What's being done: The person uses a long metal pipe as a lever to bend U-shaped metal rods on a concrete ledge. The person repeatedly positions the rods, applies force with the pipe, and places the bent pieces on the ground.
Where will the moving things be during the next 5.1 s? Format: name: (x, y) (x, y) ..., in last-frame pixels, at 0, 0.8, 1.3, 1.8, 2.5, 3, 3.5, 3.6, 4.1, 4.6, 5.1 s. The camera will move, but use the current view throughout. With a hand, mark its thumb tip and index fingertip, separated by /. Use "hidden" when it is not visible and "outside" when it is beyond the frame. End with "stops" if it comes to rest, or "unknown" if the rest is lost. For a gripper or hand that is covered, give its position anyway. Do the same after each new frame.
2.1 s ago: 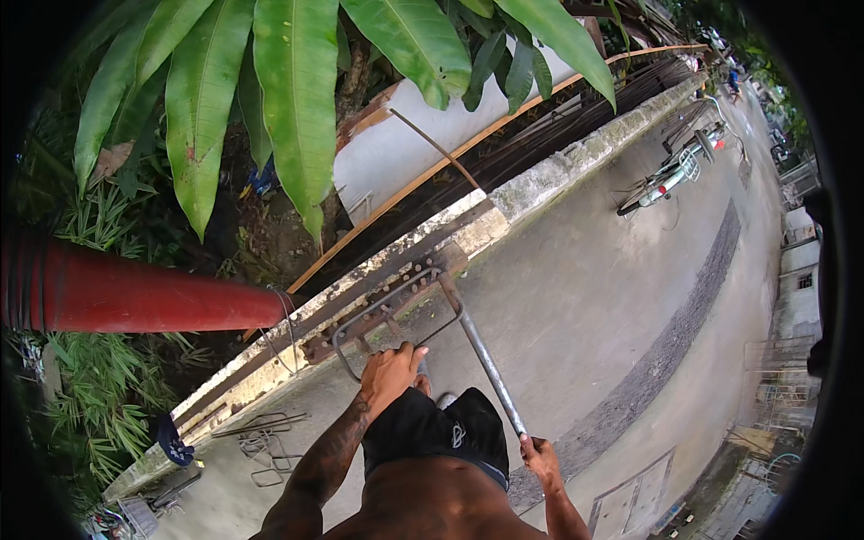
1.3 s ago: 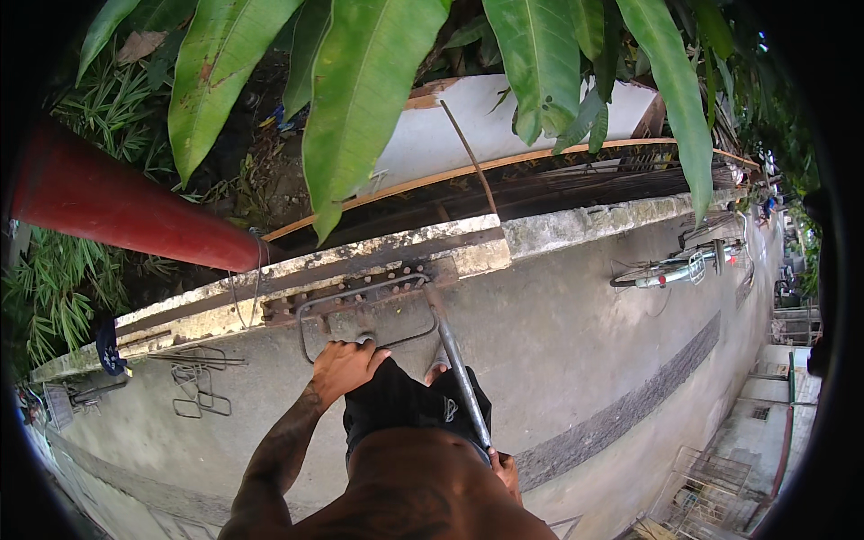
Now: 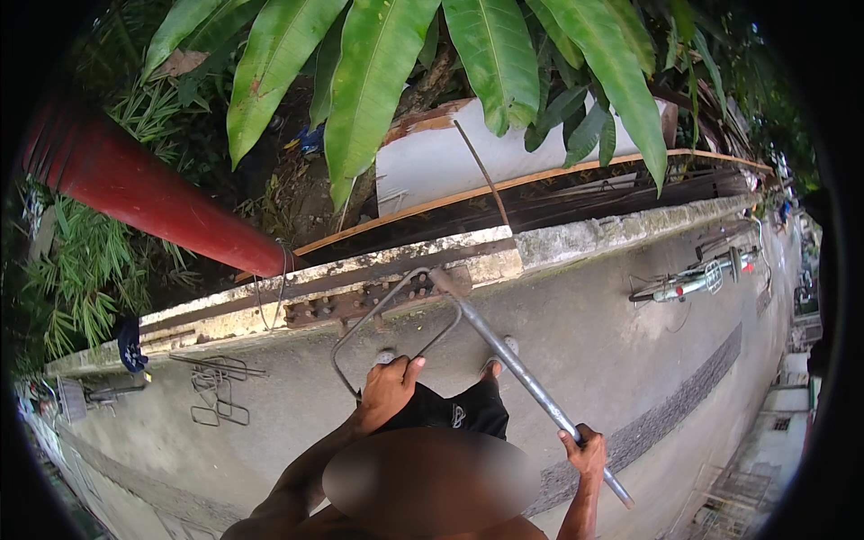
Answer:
long metal pipe: (532, 386) (674, 236) (624, 257) (558, 277) (576, 285) (546, 287) (523, 283) (526, 283) (533, 283) (575, 271) (565, 276)
rectangular bent metal rod loop: (396, 333) (433, 341) (428, 353) (422, 352) (422, 354) (406, 360) (418, 359) (421, 357) (417, 354) (414, 350) (411, 358)
left hand: (421, 361)/(409, 373) (454, 325)/(457, 346) (453, 328)/(450, 353) (450, 337)/(445, 356) (448, 327)/(445, 354) (380, 346)/(377, 372) (393, 348)/(397, 374) (398, 349)/(401, 374) (388, 350)/(393, 374) (386, 352)/(384, 365) (382, 352)/(381, 370)
right hand: (559, 434)/(577, 442) (746, 256)/(756, 246) (634, 310)/(640, 321) (614, 319)/(626, 320) (629, 291)/(640, 285) (606, 279)/(611, 275) (585, 274)/(599, 273) (592, 274)/(603, 271) (596, 272)/(611, 272) (631, 267)/(641, 264) (614, 271)/(621, 269)

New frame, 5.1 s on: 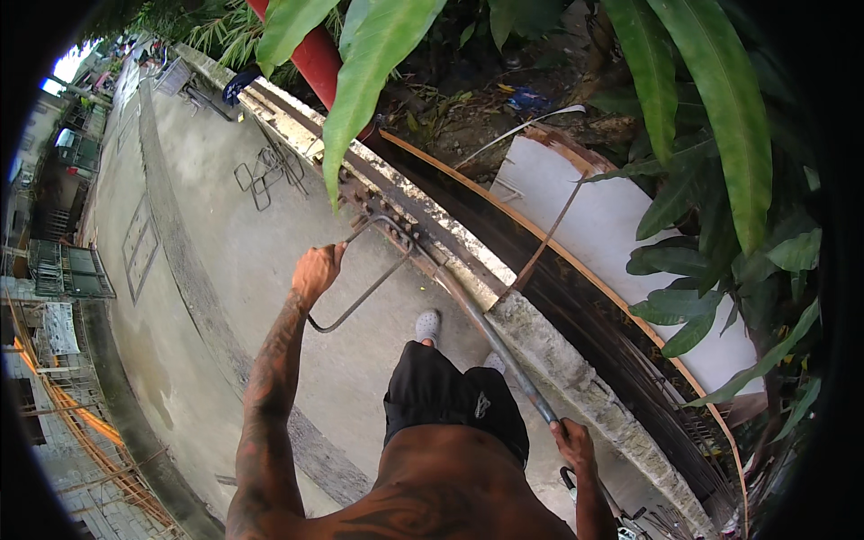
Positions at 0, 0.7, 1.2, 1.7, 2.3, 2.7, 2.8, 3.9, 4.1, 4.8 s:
long metal pipe: (521, 377) (519, 360) (515, 354) (520, 357) (518, 363) (509, 359) (520, 370) (494, 395) (489, 406) (371, 372)
rectangular bent metal rod loop: (356, 274) (359, 274) (358, 282) (355, 274) (363, 279) (355, 280) (363, 278) (369, 252) (373, 252) (371, 172)
left hand: (344, 246)/(333, 257) (344, 248)/(329, 261) (345, 249)/(329, 264) (356, 234)/(340, 250) (361, 241)/(347, 258) (359, 237)/(344, 255) (360, 238)/(347, 256) (372, 214)/(357, 221) (376, 213)/(364, 219) (358, 151)/(354, 140)
right hand: (551, 424)/(561, 433) (548, 399)/(564, 408) (551, 402)/(564, 412) (550, 397)/(568, 404) (556, 400)/(559, 426) (546, 400)/(547, 427) (544, 401)/(550, 423) (494, 418)/(506, 442) (485, 424)/(496, 450) (356, 382)/(380, 405)

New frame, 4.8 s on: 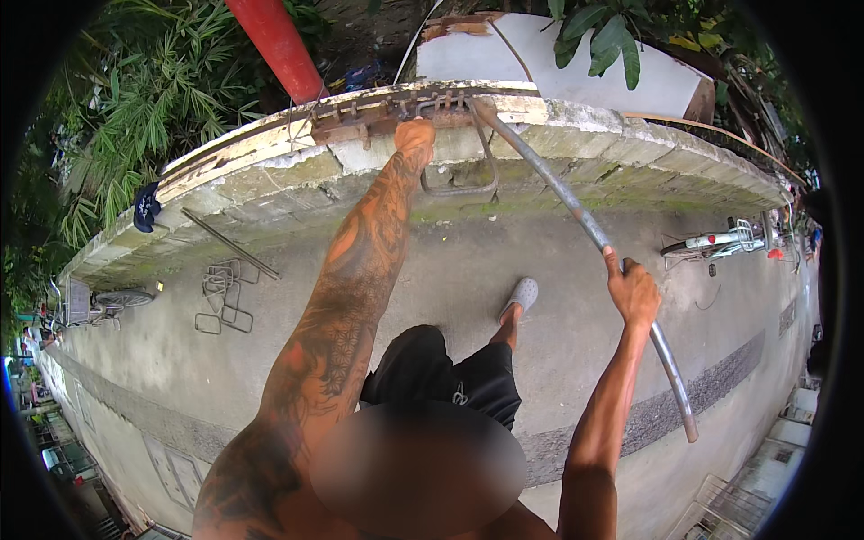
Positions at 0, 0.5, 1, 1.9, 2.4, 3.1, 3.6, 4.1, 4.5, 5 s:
long metal pipe: (602, 243) (670, 257) (632, 291) (543, 323) (544, 318) (540, 324) (545, 485) (608, 408) (772, 188) (719, 49)
rectangular bent metal rod loop: (455, 146) (531, 199) (524, 200) (546, 207) (537, 212) (545, 209) (549, 191) (647, 151) (681, 144) (658, 45)
left hand: (436, 133)/(427, 126) (503, 166)/(508, 181) (500, 164)/(498, 181) (515, 159)/(518, 175) (508, 170)/(512, 188) (519, 164)/(523, 176) (509, 154)/(515, 162) (624, 95)/(610, 128) (643, 73)/(636, 111) outside/(603, 21)
right hand: (605, 250)/(622, 279) (687, 260)/(698, 303) (645, 300)/(644, 353) (545, 315)/(541, 352) (547, 323)/(540, 360) (524, 324)/(532, 358) (501, 512)/(481, 530) (563, 444)/(553, 463) (705, 256)/(713, 271) (691, 98)/(690, 114)

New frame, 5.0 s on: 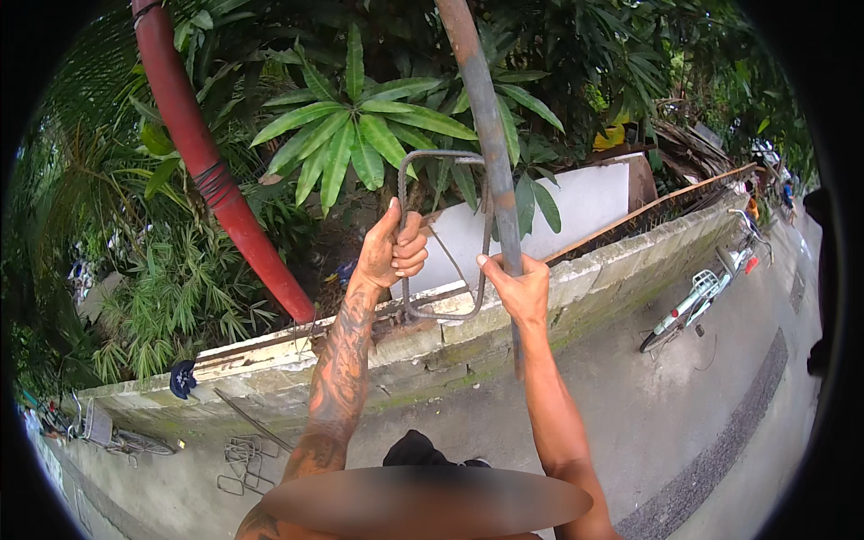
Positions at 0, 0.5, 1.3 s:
long metal pipe: (502, 189) (531, 206) (356, 331)
rectangular bent metal rod loop: (444, 235) (325, 302) hidden
left hand: (390, 198)/(398, 242) (297, 293)/(307, 326) (151, 466)/(145, 467)
right hand: (483, 259)/(490, 266) (467, 298)/(474, 311) (378, 391)/(393, 398)

